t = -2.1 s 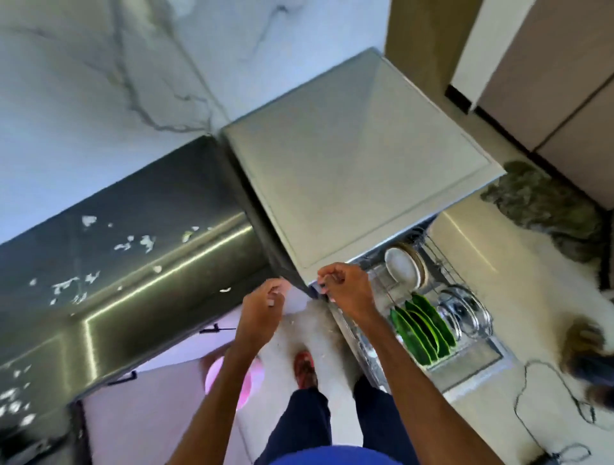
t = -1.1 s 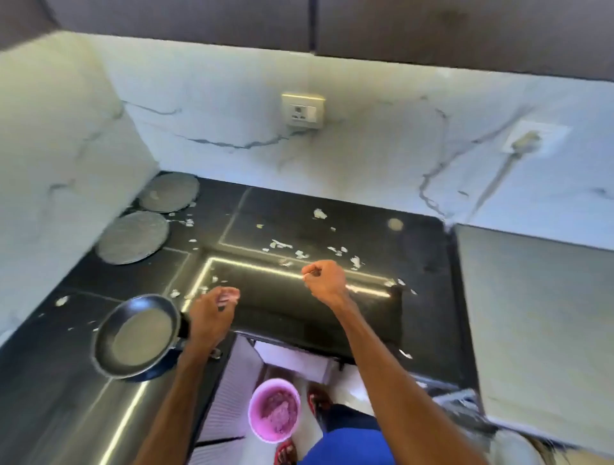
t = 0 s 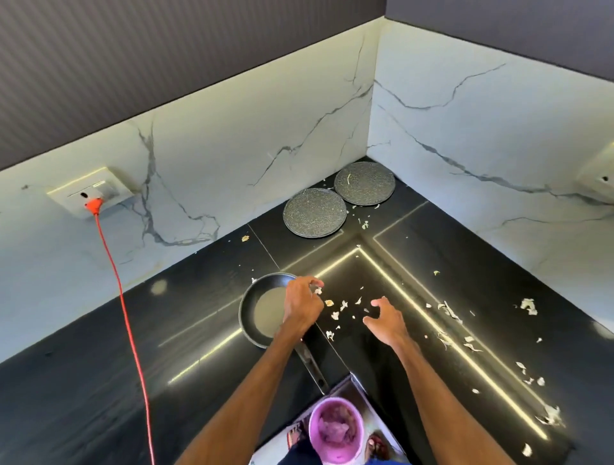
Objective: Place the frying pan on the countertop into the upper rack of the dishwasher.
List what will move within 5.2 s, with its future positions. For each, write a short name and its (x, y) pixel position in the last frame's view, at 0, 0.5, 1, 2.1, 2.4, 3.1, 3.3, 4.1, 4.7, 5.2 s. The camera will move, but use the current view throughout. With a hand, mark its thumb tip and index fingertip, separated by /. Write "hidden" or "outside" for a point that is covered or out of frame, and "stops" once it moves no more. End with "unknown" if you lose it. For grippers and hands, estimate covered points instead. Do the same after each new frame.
grey speckled plate: (315, 213) (315, 213) (322, 244) (314, 251) (353, 232) (380, 279) (383, 291) (373, 348) (350, 445) outside
grey speckled plate: (365, 183) (365, 183) (365, 183) (394, 264) (404, 261) (416, 329) (418, 340) (438, 392) outside outside
left hand: (310, 301)/(323, 289) (318, 249)/(319, 233) (315, 268)/(319, 262) (322, 270)/(324, 269) (348, 234)/(345, 230) (374, 291)/(366, 290) (375, 307)/(358, 307) (353, 387)/(356, 382) outside outside
right hand: (368, 320)/(374, 305) (346, 288)/(356, 273) (353, 237)/(355, 221) (368, 283)/(373, 282) (424, 249)/(427, 250) (439, 331)/(445, 331) (454, 356)/(450, 363) (422, 444)/(430, 437) outside outside

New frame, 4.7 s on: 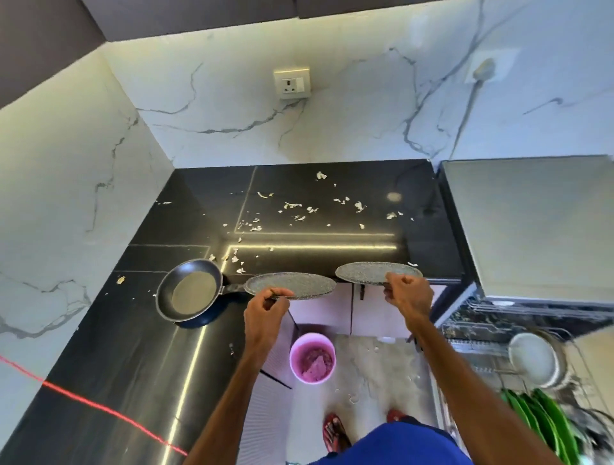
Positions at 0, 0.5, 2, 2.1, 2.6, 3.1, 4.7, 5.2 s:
grey speckled plate: (290, 285) (428, 297) outside outside outside outside (605, 372) (603, 378)
grey speckled plate: (378, 273) (529, 350) outside outside outside outside outside outside
left hand: (285, 302)/(291, 297) (415, 313)/(423, 312) outside outside outside outside outside/(611, 361) (613, 366)/(609, 368)
right hand: (390, 278)/(387, 286) (547, 362)/(554, 360) outside outside outside outside outside outside

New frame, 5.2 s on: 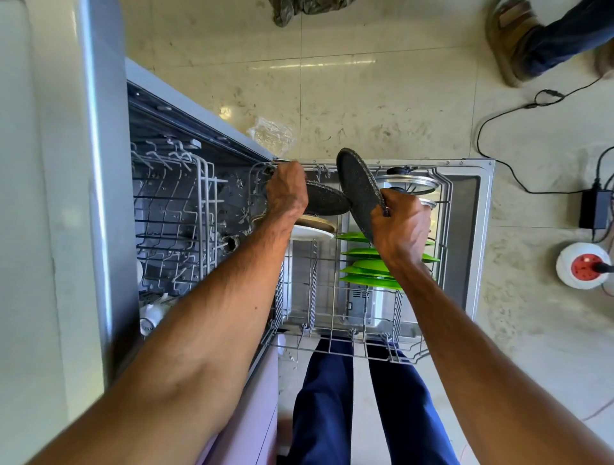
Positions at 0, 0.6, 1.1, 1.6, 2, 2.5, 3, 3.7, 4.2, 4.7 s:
grey speckled plate: (317, 199) (304, 205) (301, 213) (300, 201) (303, 194) (303, 198) (303, 217) (293, 214) stops
grey speckled plate: (362, 195) (353, 199) (333, 178) (325, 166) (335, 171) (334, 172) (314, 162) (278, 189) (282, 192) (288, 191)
left hand: (297, 174)/(300, 178) (283, 182)/(283, 185) (270, 203)/(281, 208) (275, 179)/(280, 182) (273, 167)/(277, 171) (272, 176)/(277, 179) (277, 219)/(275, 215) (283, 204)/(250, 204) (283, 202)/(252, 201) (290, 226)/(269, 215)
right hand: (384, 209)/(376, 203) (374, 212)/(368, 204) (371, 185)/(366, 192) (362, 170)/(348, 172) (368, 178)/(357, 179) (367, 179)/(361, 176) (347, 165)/(337, 165) (298, 178)/(289, 168) (303, 182)/(297, 177) (347, 233)/(341, 225)

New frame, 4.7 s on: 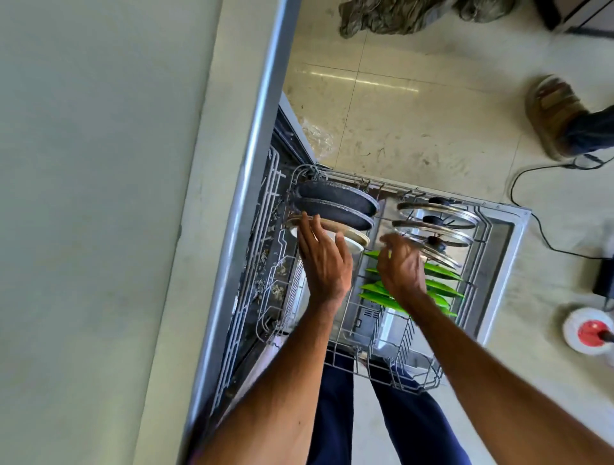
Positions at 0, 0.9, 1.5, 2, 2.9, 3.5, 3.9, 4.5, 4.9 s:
left hand: (336, 233)/(316, 218) outside outside outside outside unknown
right hand: (390, 252)/(385, 243) outside outside outside outside unknown

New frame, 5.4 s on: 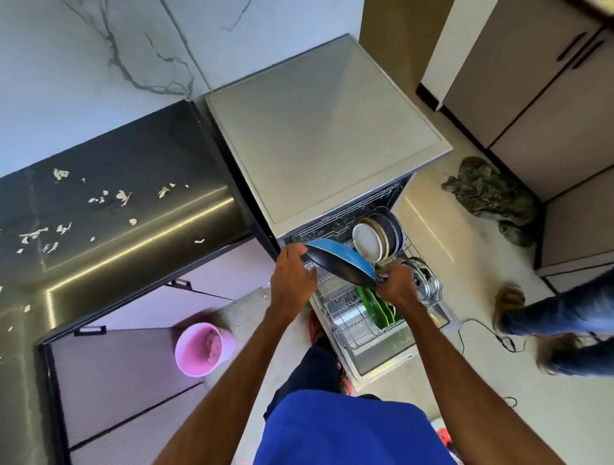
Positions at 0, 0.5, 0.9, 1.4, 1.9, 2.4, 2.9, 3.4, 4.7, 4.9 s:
blue and black frying pan: (341, 263) (359, 244) (368, 251) (371, 263) (346, 244) (338, 236) (333, 231) (335, 234) (342, 238) (341, 240)
left hand: (317, 268)/(306, 251) (342, 244)/(348, 229) (361, 249)/(364, 237) (365, 257)/(364, 249) (339, 251)/(339, 244) (333, 240)/(334, 230) (326, 233)/(327, 223) (335, 240)/(332, 229) (335, 244)/(335, 235) (334, 250)/(334, 235)
right hand: (375, 288)/(380, 279) (387, 246)/(389, 240) (391, 246)/(390, 241) (390, 251)/(390, 237) (354, 242)/(357, 232) (351, 230)/(347, 227) (342, 223)/(338, 221) (346, 231)/(344, 223) (353, 235)/(355, 229) (352, 242)/(357, 228)

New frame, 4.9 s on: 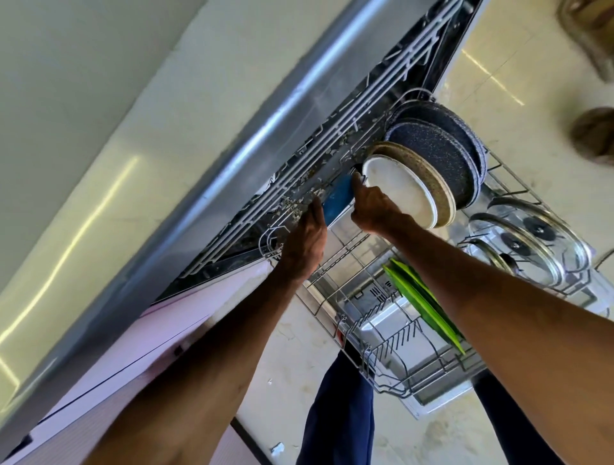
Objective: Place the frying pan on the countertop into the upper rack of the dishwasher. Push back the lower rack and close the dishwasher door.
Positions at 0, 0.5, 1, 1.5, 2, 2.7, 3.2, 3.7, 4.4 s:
lower wire dishwasher rack: (424, 252) (424, 252) (424, 252) (424, 252) (424, 252) (410, 259) (404, 247) (403, 248) (402, 252)
left hand: (320, 234)/(312, 202) (328, 233)/(306, 196) (335, 258)/(318, 233) (396, 351)/(380, 327) (446, 401)/(438, 402) (435, 363)/(444, 371) (417, 357)/(428, 354) (426, 362)/(420, 353) (432, 364)/(435, 358)
right hand: (355, 206)/(360, 169) (362, 226)/(364, 179) (410, 254)/(396, 219) (475, 338)/(443, 302) (498, 385)/(491, 383) (495, 338)/(486, 332) (484, 327)/(477, 323) (489, 328)/(477, 326) (491, 326)/(487, 315)

